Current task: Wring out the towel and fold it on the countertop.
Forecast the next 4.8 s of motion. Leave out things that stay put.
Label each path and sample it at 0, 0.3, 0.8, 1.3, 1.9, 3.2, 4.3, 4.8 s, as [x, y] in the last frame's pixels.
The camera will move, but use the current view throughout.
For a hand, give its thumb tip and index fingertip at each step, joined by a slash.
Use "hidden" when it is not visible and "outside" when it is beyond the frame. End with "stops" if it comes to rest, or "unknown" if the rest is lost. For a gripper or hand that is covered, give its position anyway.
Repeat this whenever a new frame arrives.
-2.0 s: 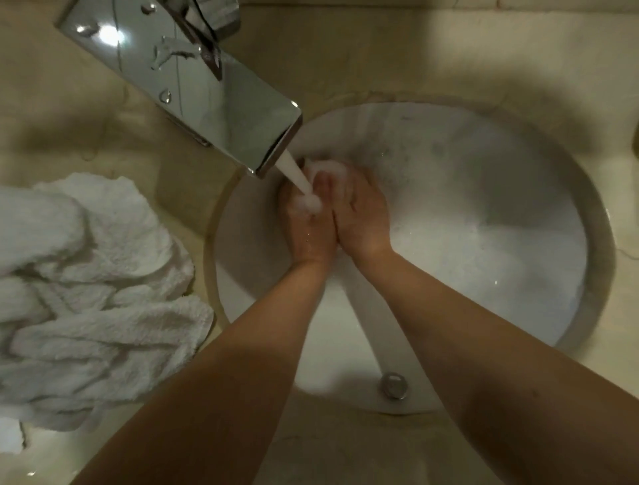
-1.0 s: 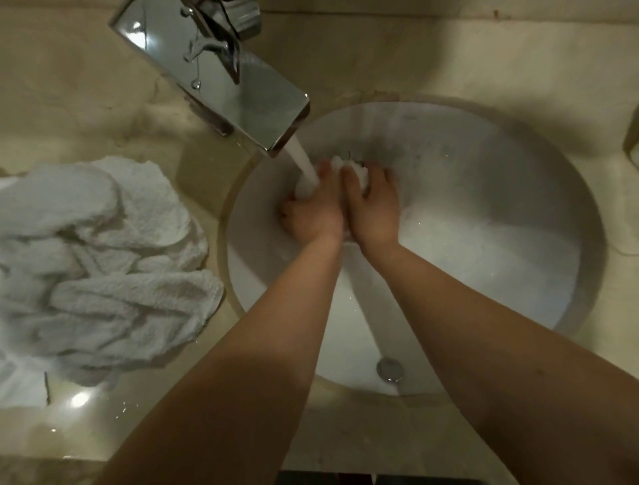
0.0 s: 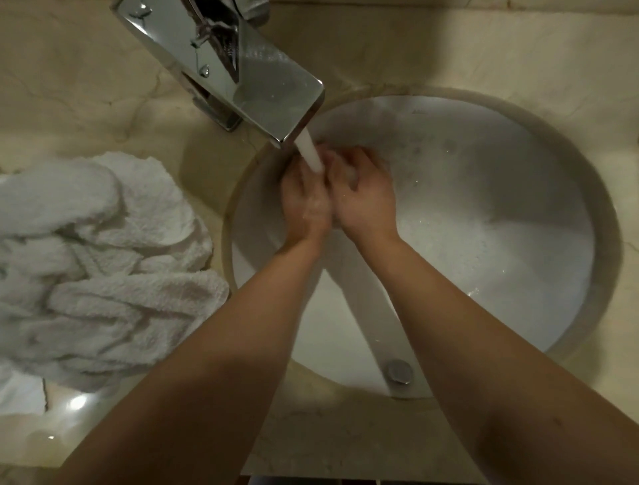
small wet white towel: [337, 176] [346, 168] [351, 159] [341, 173] [336, 175] [350, 162] [335, 182] [340, 180]
left hand: [316, 152]/[324, 157] [342, 157]/[336, 157] [351, 151]/[344, 160] [338, 145]/[315, 175] [334, 157]/[314, 156] [348, 146]/[351, 156] [331, 149]/[323, 158] [309, 168]/[336, 163]
right hand: [332, 155]/[329, 162] [348, 161]/[352, 166] [357, 147]/[359, 170] [359, 155]/[374, 160] [347, 165]/[350, 151] [357, 159]/[355, 164] [346, 163]/[345, 155] [329, 172]/[334, 160]

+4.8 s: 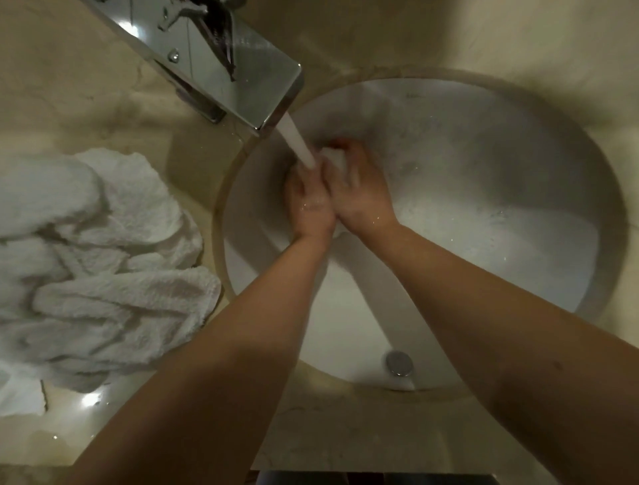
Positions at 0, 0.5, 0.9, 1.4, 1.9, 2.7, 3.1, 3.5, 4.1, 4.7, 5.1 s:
small wet white towel: [333, 170] [329, 155] [332, 150] [339, 170] [337, 166] [338, 154] [341, 150] [340, 168] [334, 170] [341, 164] [343, 153]
left hand: [302, 159]/[330, 153] [328, 134]/[330, 153] [325, 139]/[329, 154] [330, 134]/[315, 156] [328, 136]/[320, 143] [339, 143]/[331, 143] [329, 138]/[335, 145] [325, 136]/[316, 165] [331, 170]/[314, 166] [343, 173]/[340, 164] [328, 147]/[322, 154]
right hand: [321, 163]/[327, 150] [341, 132]/[337, 148] [340, 136]/[340, 144] [342, 151]/[355, 147] [349, 136]/[339, 130] [340, 140]/[342, 138] [339, 135]/[343, 148] [342, 150]/[359, 146] [345, 158]/[345, 135] [345, 143]/[345, 149] [351, 137]/[350, 146]

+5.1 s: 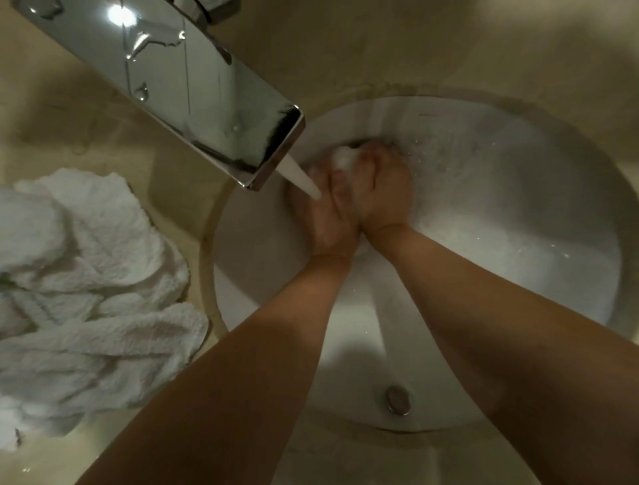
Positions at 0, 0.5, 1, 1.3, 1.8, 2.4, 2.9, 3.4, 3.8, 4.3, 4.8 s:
small wet white towel: [346, 170] [334, 173] [345, 190] [336, 188] [342, 176] [341, 166] [335, 176] [342, 177] [334, 181] [355, 182] [350, 171]
left hand: [329, 164]/[323, 168] [341, 161]/[309, 177] [328, 149]/[308, 163] [341, 162]/[296, 152] [318, 167]/[315, 163] [330, 159]/[314, 160] [336, 178]/[298, 186] [318, 147]/[303, 146] [324, 178]/[322, 170] [334, 171]/[336, 167] [343, 170]/[339, 171]
right hand: [356, 155]/[353, 161] [361, 150]/[356, 157] [363, 154]/[369, 158] [366, 168]/[360, 171] [332, 153]/[335, 160] [357, 146]/[354, 166] [353, 152]/[372, 147] [367, 159]/[365, 167] [344, 173]/[334, 151] [345, 163]/[350, 171] [373, 155]/[359, 176]

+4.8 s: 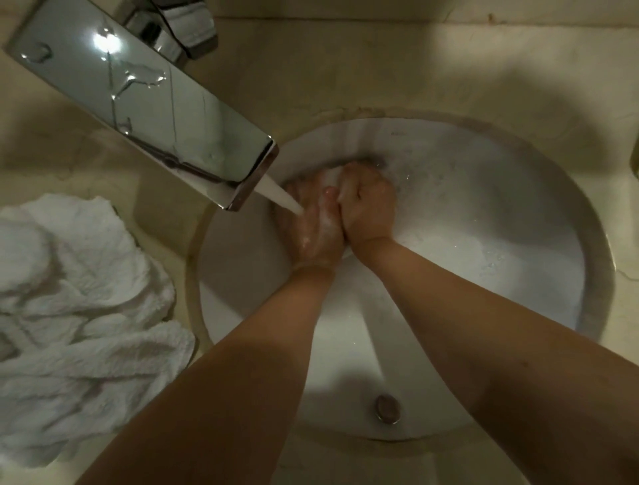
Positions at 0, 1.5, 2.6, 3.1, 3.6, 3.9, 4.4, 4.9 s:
small wet white towel: [332, 187] [323, 201] [320, 187] [319, 220] [324, 216] [316, 210] [317, 191] [318, 181]
left hand: [325, 186]/[321, 187] [297, 194]/[310, 189] [312, 180]/[315, 188] [306, 192]/[307, 210] [309, 190]/[301, 192] [299, 191]/[313, 183] [314, 194]/[311, 187] [295, 170]/[307, 182]
right hand: [352, 172]/[340, 191] [307, 190]/[311, 186] [332, 171]/[321, 183] [321, 201]/[319, 195] [337, 199]/[336, 198] [320, 193]/[312, 186] [324, 173]/[318, 185] [315, 168]/[321, 181]

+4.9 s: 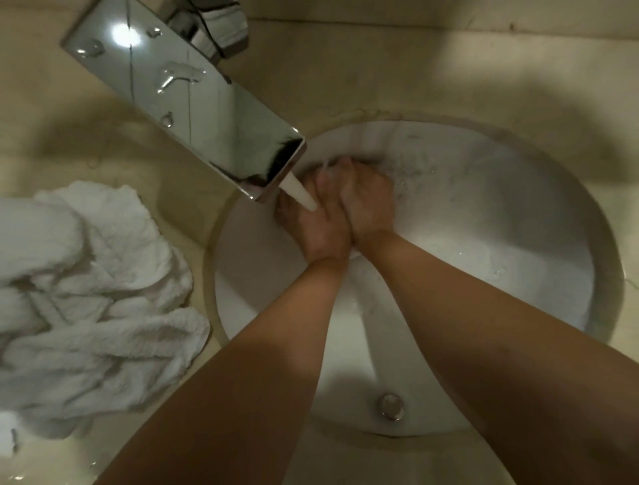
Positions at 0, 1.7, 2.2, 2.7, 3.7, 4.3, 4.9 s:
small wet white towel: [332, 180] [334, 188] [333, 187] [336, 221] [323, 214] [295, 226] [286, 235]
left hand: [311, 168]/[321, 180] [318, 184]/[298, 176] unknown
right hand: [330, 167]/[335, 180] [334, 171]/[329, 178] [348, 165]/[336, 181] [354, 186]/[361, 186] [332, 183]/[338, 173] [329, 133]/[306, 153] [263, 8]/outside

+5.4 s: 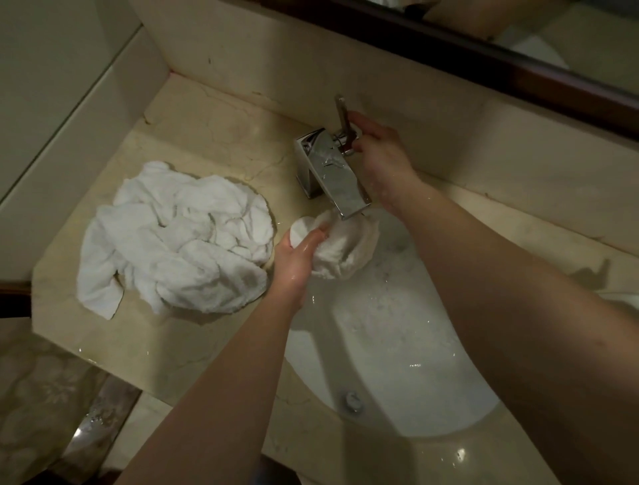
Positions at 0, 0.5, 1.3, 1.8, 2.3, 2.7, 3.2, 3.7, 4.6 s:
small wet white towel: [337, 244] [351, 265] [460, 313] [506, 408] outside outside outside outside outside
left hand: [327, 232]/[323, 225] [348, 243]/[340, 239] [463, 320]/[433, 279] outside/[495, 364] outside unknown
right hand: [362, 150]/[346, 123] [382, 227]/[384, 229] [561, 279]/[535, 268] outside outside unknown

